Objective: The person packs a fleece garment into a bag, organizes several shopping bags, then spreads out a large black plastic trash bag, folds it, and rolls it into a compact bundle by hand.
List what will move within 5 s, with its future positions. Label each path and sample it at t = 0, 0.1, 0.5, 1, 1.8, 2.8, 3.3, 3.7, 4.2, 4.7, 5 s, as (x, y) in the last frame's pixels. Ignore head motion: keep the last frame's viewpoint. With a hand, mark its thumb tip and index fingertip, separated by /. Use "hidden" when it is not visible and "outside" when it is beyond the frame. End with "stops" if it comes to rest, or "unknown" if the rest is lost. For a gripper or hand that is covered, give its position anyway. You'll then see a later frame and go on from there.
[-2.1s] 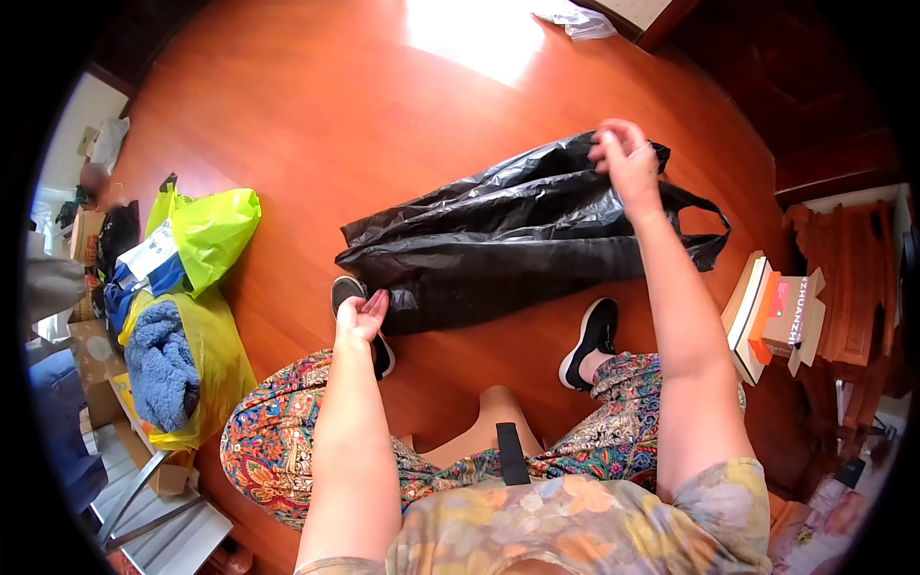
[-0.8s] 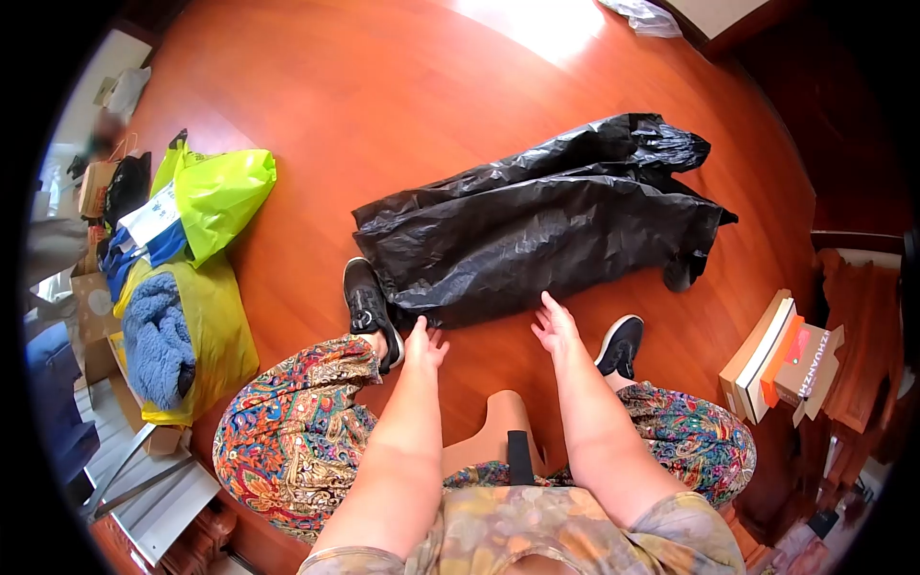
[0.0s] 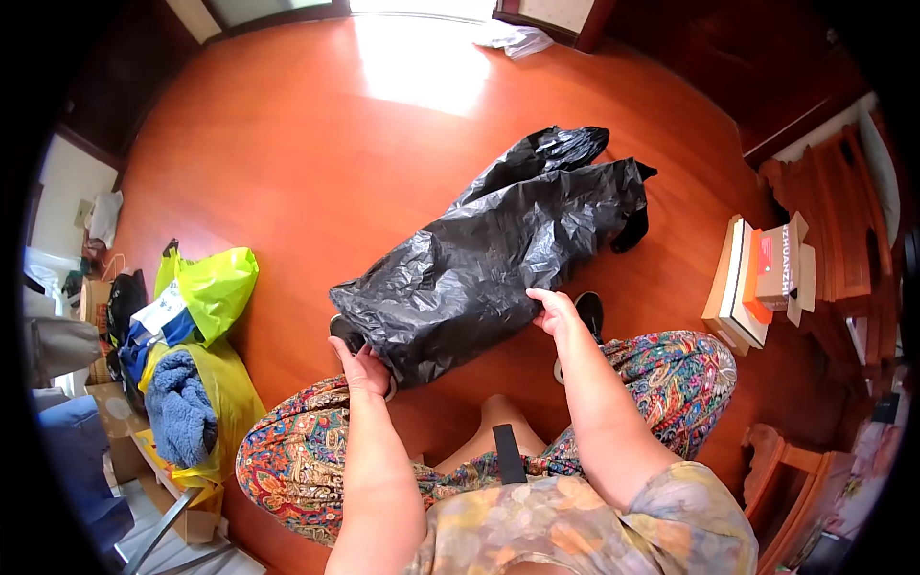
large black plastic trash bag: (486, 259) (489, 259) (489, 273) (481, 284) (495, 265) (487, 278) (477, 326) (452, 347) (467, 340) (457, 258) (374, 236)
left hand: (329, 338)/(380, 329) (359, 325)/(388, 325) (371, 355)/(361, 347) (381, 397)/(367, 380) (498, 300)/(491, 263) (466, 341)/(478, 310) (450, 382)/(455, 377) (444, 383)/(448, 385) (422, 333)/(411, 327) (345, 304)/(341, 292) (311, 320)/(277, 283)
right hand: (527, 289)/(527, 287) (528, 296)/(532, 293) (549, 296)/(580, 283) (488, 328)/(484, 287) (567, 288)/(554, 295) (503, 339)/(490, 332) (490, 339)/(490, 331) (469, 399)/(436, 357) (490, 339)/(478, 331) (459, 260)/(460, 250) (357, 270)/(357, 245)

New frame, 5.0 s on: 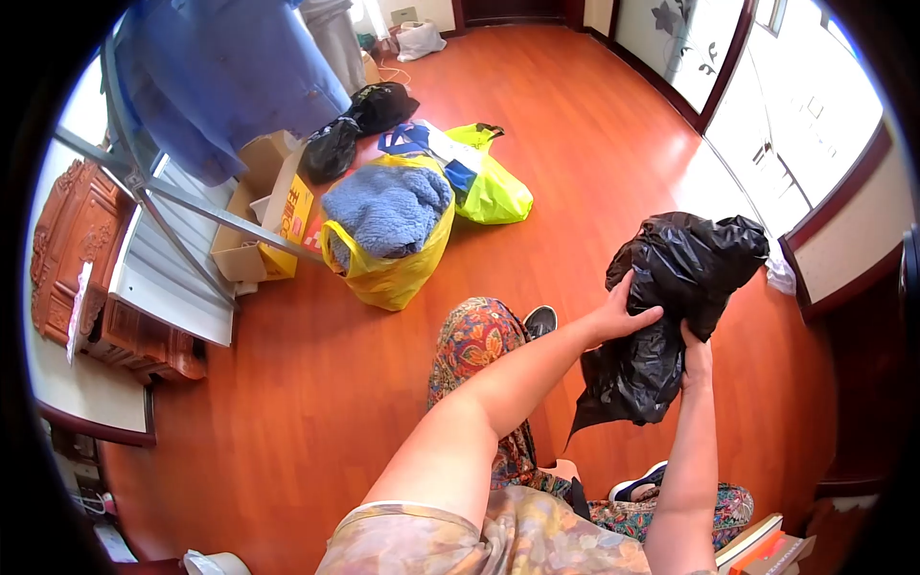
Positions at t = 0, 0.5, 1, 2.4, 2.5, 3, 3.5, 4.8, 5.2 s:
large black plastic trash bag: (666, 309) (636, 291) (599, 247) (632, 261) (650, 262) (615, 282) (615, 304) (293, 358) (234, 259)
left hand: (656, 313)/(637, 272) (632, 290)/(637, 273) (580, 246)/(584, 238) (599, 286)/(602, 290) (597, 269)/(591, 268) (572, 253)/(596, 259) (591, 265)/(618, 275) (272, 382)/(262, 372) (213, 270)/(202, 272)
right hand: (684, 319)/(683, 308) (648, 287)/(637, 285) (610, 238)/(630, 211) (661, 268)/(652, 257) (675, 272)/(666, 260) (653, 272)/(656, 283) (627, 285)/(624, 290) (333, 378)/(312, 341) (391, 343)/(379, 321)

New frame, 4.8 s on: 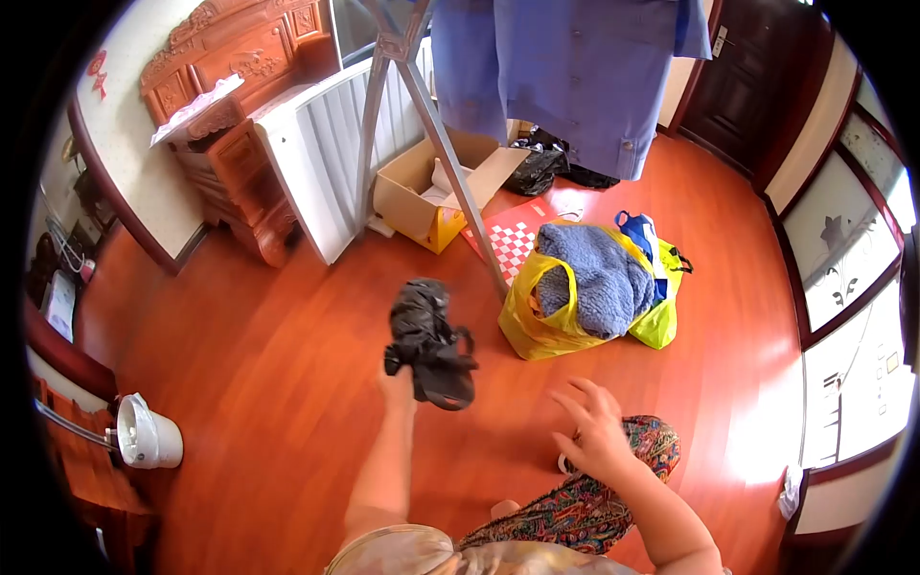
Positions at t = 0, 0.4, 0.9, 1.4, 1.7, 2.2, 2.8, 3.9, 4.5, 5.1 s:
large black plastic trash bag: (428, 345) (414, 205) (433, 214) (415, 310) (415, 310) (415, 310) (415, 310) (395, 304) (373, 355) (387, 362)
left hand: (417, 365)/(408, 346) (404, 203)/(386, 194) (433, 189)/(423, 191) (431, 415)/(429, 419) (388, 495)/(388, 493) (302, 422)/(293, 401) (441, 355)/(435, 329) (371, 346)/(361, 332) (330, 345)/(319, 333) (372, 366)/(397, 351)
right hand: (539, 424)/(543, 381) (618, 427)/(618, 404) (610, 405)/(605, 386) (628, 429)/(626, 410) (620, 451)/(618, 429) (556, 390)/(549, 372) (461, 314)/(463, 311) (416, 314)/(415, 301) (414, 375)/(402, 365) (414, 389)/(384, 378)

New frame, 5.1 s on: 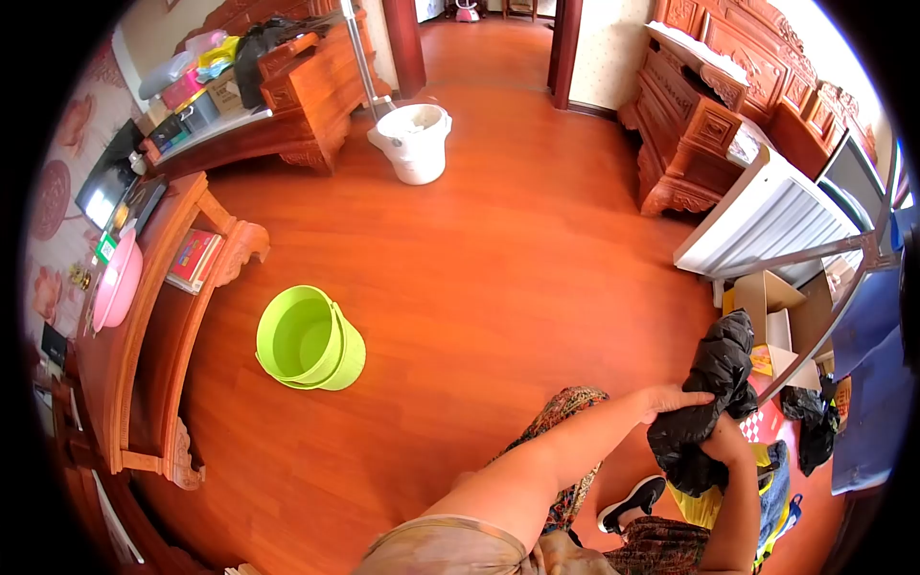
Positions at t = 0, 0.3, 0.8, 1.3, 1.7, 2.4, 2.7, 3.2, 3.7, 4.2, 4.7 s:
large black plastic trash bag: (704, 402) (698, 379) (694, 331) (695, 339) (716, 361) (705, 371) (694, 372) (692, 364) (687, 344) (695, 356) (706, 390)
left hand: (711, 398)/(710, 404) (696, 381)/(694, 369) (685, 347)/(669, 323) (680, 344)/(670, 322) (702, 376)/(704, 353) (701, 382)/(697, 376) (697, 376)/(702, 395) (695, 376)/(697, 383) (697, 364)/(697, 354) (697, 365)/(700, 379) (703, 352)/(692, 328)
right hand: (694, 435)/(692, 406) (686, 418)/(681, 400) (705, 402)/(707, 375) (724, 412)/(693, 390) (745, 392)/(762, 379) (741, 394)/(723, 391) (735, 384)/(709, 387) (733, 382)/(717, 383) (733, 395)/(722, 378) (690, 416)/(720, 386) (723, 427)/(730, 417)

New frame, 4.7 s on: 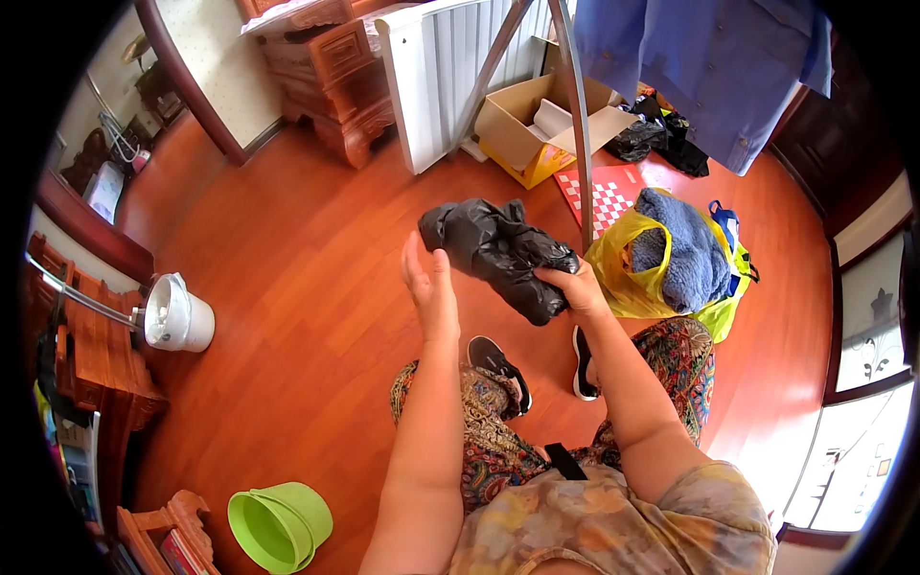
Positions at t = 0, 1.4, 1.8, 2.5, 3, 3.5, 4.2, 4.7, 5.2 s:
large black plastic trash bag: (499, 256) (528, 255) (513, 274) (523, 164) (547, 120) stops
left hand: (436, 251)/(417, 238) (437, 256)/(483, 246) (466, 274)/(479, 251) (450, 250)/(455, 244) (446, 237)/(463, 228) unknown
right hand: (542, 271)/(542, 253) (508, 269)/(511, 256) (492, 287)/(490, 278) (524, 143)/(519, 149) (520, 176)/(519, 184) (506, 230)/(463, 234) (447, 323)/(435, 273) (535, 288)/(532, 277) (662, 231)/(659, 224)

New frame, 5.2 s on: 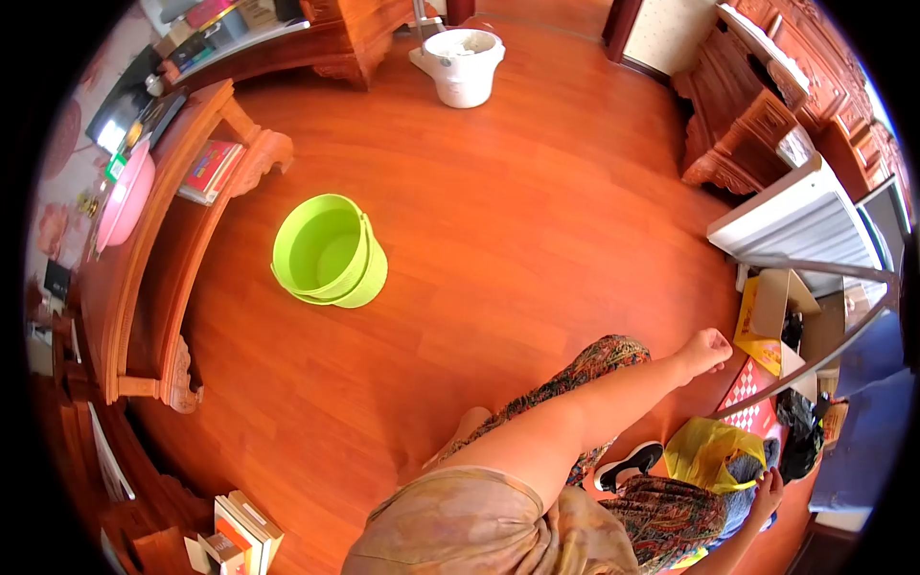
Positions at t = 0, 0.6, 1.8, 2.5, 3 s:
left hand: (730, 349)/(727, 349) (733, 367)/(730, 365) (705, 511)/(705, 509) (661, 524)/(660, 518) (779, 554)/(775, 547)
right hand: (770, 473)/(771, 468) outside/(731, 571) outside outside outside

